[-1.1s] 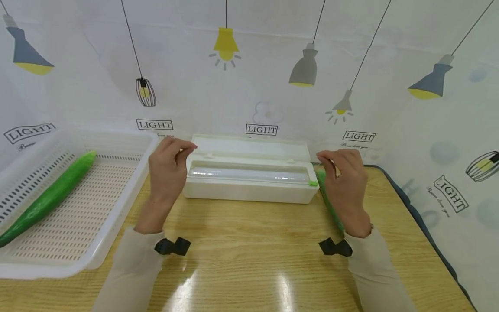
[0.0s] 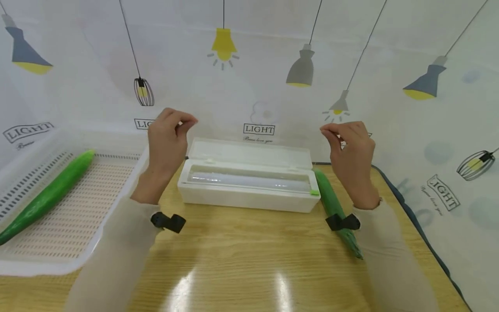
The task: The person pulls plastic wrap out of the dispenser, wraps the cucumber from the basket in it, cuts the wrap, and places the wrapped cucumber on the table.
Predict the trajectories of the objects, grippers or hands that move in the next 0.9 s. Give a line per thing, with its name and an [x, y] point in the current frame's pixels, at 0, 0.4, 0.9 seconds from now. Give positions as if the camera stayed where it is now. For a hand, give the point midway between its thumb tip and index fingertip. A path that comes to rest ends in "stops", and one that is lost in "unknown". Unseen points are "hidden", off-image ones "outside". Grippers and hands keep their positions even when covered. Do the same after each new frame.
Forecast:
clear plastic wrap sheet: [254, 152] [254, 140] [254, 127]
left hand: [199, 122] [197, 104] [195, 82]
right hand: [321, 130] [314, 109] [321, 88]

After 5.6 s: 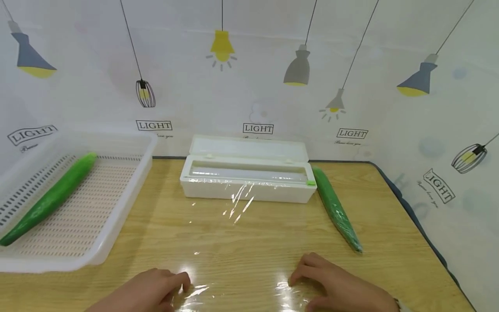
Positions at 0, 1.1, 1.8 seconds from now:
left hand: [185, 292] [116, 178] [86, 152]

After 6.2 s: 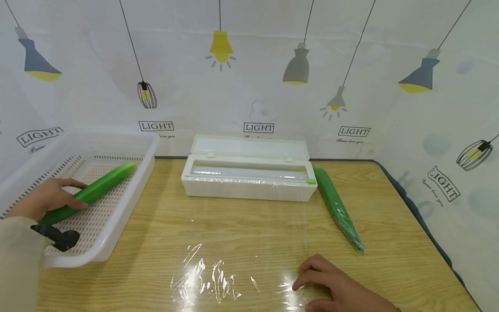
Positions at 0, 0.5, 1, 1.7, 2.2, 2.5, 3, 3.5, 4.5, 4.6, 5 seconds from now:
green cucumber: hidden [79, 178] [92, 160] [145, 155] [185, 170] [203, 182] [226, 201] [240, 220] [250, 255] [250, 255] [247, 258]
right hand: [298, 289] [298, 289] [299, 290] [299, 289] [300, 289] [299, 289] [299, 288] [301, 290] [307, 298] stops

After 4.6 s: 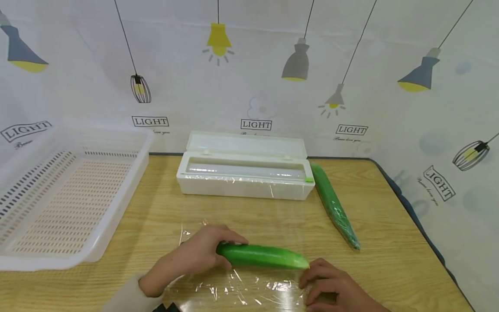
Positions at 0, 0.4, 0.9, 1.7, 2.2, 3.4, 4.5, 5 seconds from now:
left hand: [241, 251] [241, 253] [242, 255] [234, 247] [201, 274] [180, 296] [187, 267] [190, 259]

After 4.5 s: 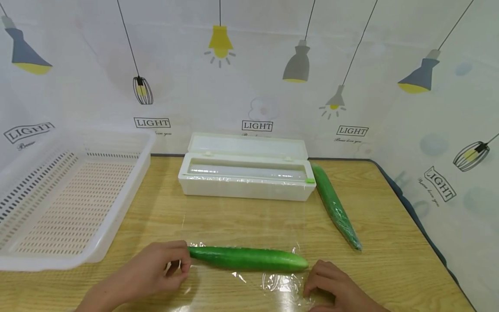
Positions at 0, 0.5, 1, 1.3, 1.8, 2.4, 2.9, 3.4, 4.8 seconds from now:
left hand: [188, 268] [191, 260] [195, 248] [194, 251] [199, 259] [201, 239] [199, 230] [203, 242] [200, 240]
right hand: [303, 295] [302, 297] [302, 286] [306, 278] [312, 265] [311, 256] [310, 254] [311, 254] [307, 244]

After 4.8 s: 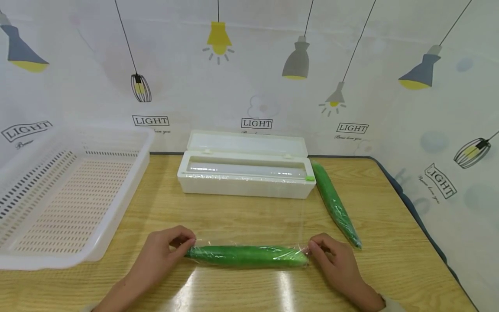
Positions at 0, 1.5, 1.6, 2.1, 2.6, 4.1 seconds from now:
left hand: [200, 238] [203, 250] [203, 253] [201, 249] stops
right hand: [307, 242] [302, 245] stops

